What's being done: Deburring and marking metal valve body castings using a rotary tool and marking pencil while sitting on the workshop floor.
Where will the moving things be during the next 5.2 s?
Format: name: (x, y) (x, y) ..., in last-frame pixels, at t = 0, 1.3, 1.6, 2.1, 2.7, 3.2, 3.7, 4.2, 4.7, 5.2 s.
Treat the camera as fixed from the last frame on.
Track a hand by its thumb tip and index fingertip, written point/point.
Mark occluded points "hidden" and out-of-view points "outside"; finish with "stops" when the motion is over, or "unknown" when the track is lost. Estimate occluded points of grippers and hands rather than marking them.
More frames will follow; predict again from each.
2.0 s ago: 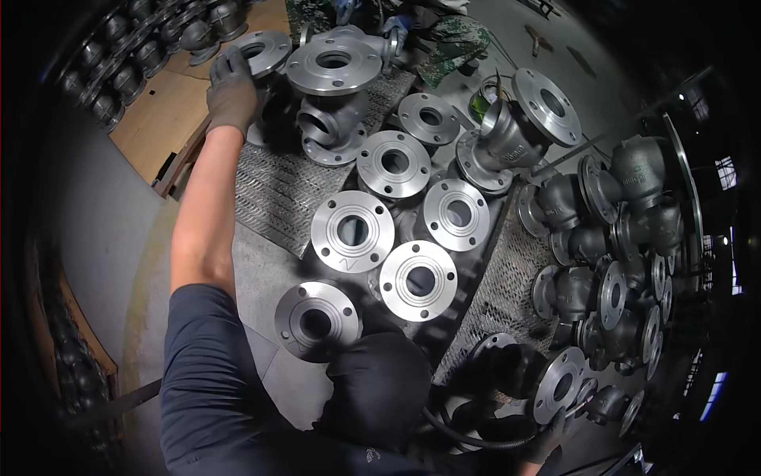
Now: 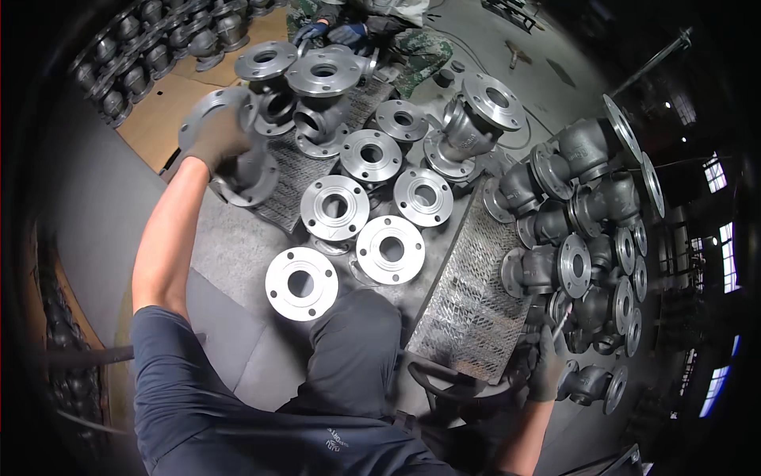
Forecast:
flanged steel valve body: (583, 149) (574, 137) (566, 140) (460, 298) (446, 335) (455, 351) (477, 366) (492, 367) (484, 360) (493, 363)
flanged steel valve body: (232, 149) (262, 191) stops
pink-tipped rotary grinder with flexible shaft: (558, 331) (498, 375) (498, 358) (473, 364) (489, 376) (511, 367) (546, 389) (556, 376) (541, 378) (533, 406)
left hand: (248, 138)/(243, 98) (605, 142)/(627, 120) (595, 134)/(611, 115) (510, 293)/(539, 249) (462, 357)/(478, 311) (457, 396)/(484, 342) (493, 415)/(519, 361) (504, 358)/(492, 345) (514, 350)/(509, 340) (526, 360)/(513, 348)
right hand: (545, 331)/(541, 321) (497, 376)/(492, 364) (499, 354)/(492, 344) (483, 350)/(468, 345) (483, 370)/(484, 366) (494, 364)/(501, 363) (534, 386)/(530, 376) (537, 376)/(538, 366) (526, 373)/(525, 365) (537, 421)/(543, 395)

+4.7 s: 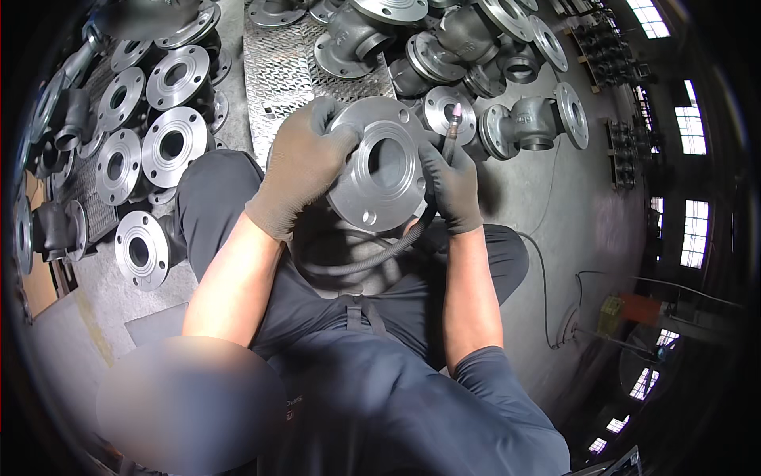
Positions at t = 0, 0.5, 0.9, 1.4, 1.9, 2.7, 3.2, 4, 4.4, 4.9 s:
flanged steel valve body: (366, 164) (373, 164) (377, 163) (379, 163) (381, 165) (388, 166) (387, 165) (382, 165) (355, 188) (303, 144)
pink-tipped rotary grinder with flexible shaft: (451, 140) (453, 183) (440, 171) (439, 170) (437, 180) (433, 176) (428, 179) (486, 159) (426, 173) (330, 118)
left hand: (355, 126)/(348, 119) (382, 127)/(363, 125) (391, 131)/(373, 125) (395, 134)/(378, 124) (396, 138)/(381, 126) (400, 141)/(385, 129) (397, 138)/(382, 130) (382, 134)/(375, 125) (340, 142)/(342, 133) (260, 204)/(247, 136)
right hand: (422, 145)/(419, 138) (478, 200)/(456, 159) (455, 190)/(428, 158) (456, 185)/(431, 165) (454, 203)/(451, 199) (451, 193)/(447, 194) (449, 197)/(440, 197) (475, 179)/(472, 160) (399, 191)/(398, 184) (298, 148)/(324, 138)

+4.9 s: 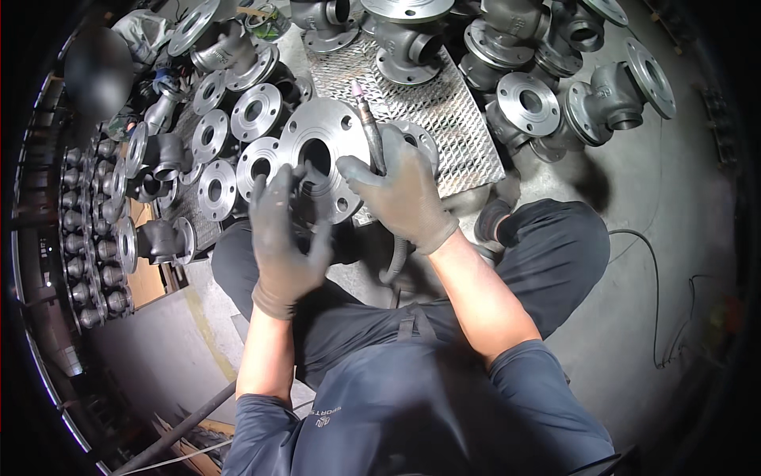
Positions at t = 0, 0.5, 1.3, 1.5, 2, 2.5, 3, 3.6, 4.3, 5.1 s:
flanged steel valve body: (351, 161) (341, 165) (341, 171) (346, 169) (348, 179) (342, 180) (341, 172) (339, 149) (338, 145) (354, 153)
pink-tipped rotary grinder with flexible shaft: (371, 133) (381, 156) (449, 185) (448, 187) (436, 196) (437, 195) (432, 198) (417, 190) (420, 171) (420, 183)
left hand: (321, 217)/(290, 164) (328, 207)/(290, 138) (338, 202)/(294, 147) (354, 219)/(314, 149) (321, 251)/(290, 185) (312, 244)/(274, 176) (307, 203)/(255, 148) (319, 163)/(268, 126) (324, 205)/(281, 129) (330, 170)/(286, 112)
right hand: (344, 166)/(373, 152) (358, 172)/(366, 157) (449, 202)/(450, 171) (447, 207)/(452, 178) (438, 215)/(437, 186) (440, 212)/(440, 181) (439, 214)/(440, 186) (424, 206)/(421, 176) (419, 186)/(421, 157) (424, 198)/(424, 167)

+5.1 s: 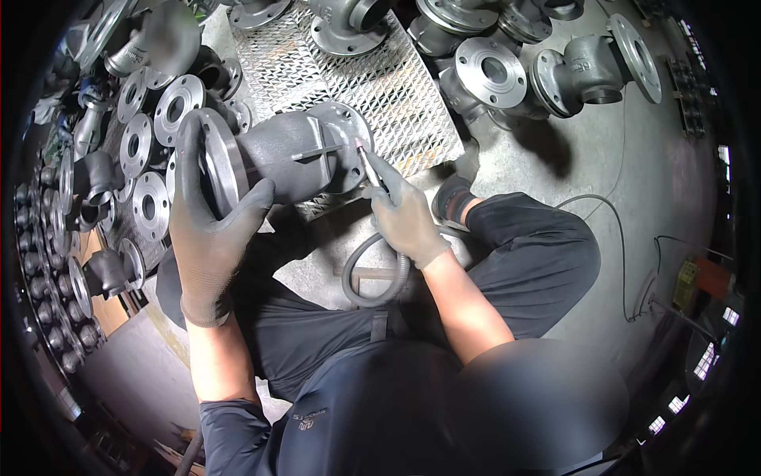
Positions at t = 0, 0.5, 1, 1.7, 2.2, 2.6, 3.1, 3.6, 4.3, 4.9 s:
flanged steel valve body: (285, 157) (283, 157) (275, 155) (274, 166) (276, 189) (291, 169) (275, 184) (274, 171) (282, 159) (281, 167)
pink-tipped rotary grinder with flexible shaft: (370, 171) (360, 175) (358, 163) (373, 172) (370, 198) (392, 176) (382, 184) (382, 182) (389, 170) (365, 184)
left hand: (258, 184)/(197, 118) (263, 184)/(198, 122) (252, 180)/(187, 127) (241, 226)/(189, 144) (240, 226)/(179, 168) (270, 233)/(207, 150) (247, 236)/(179, 163) (246, 202)/(171, 158) (274, 189)/(197, 137) (247, 216)/(188, 136)
right hand: (376, 190)/(373, 153) (364, 186)/(362, 153) (364, 177)/(359, 145) (381, 191)/(378, 152) (380, 215)/(371, 175) (397, 197)/(393, 163) (388, 200)/(384, 163) (388, 200)/(382, 167) (396, 194)/(393, 161) (370, 202)/(367, 166)

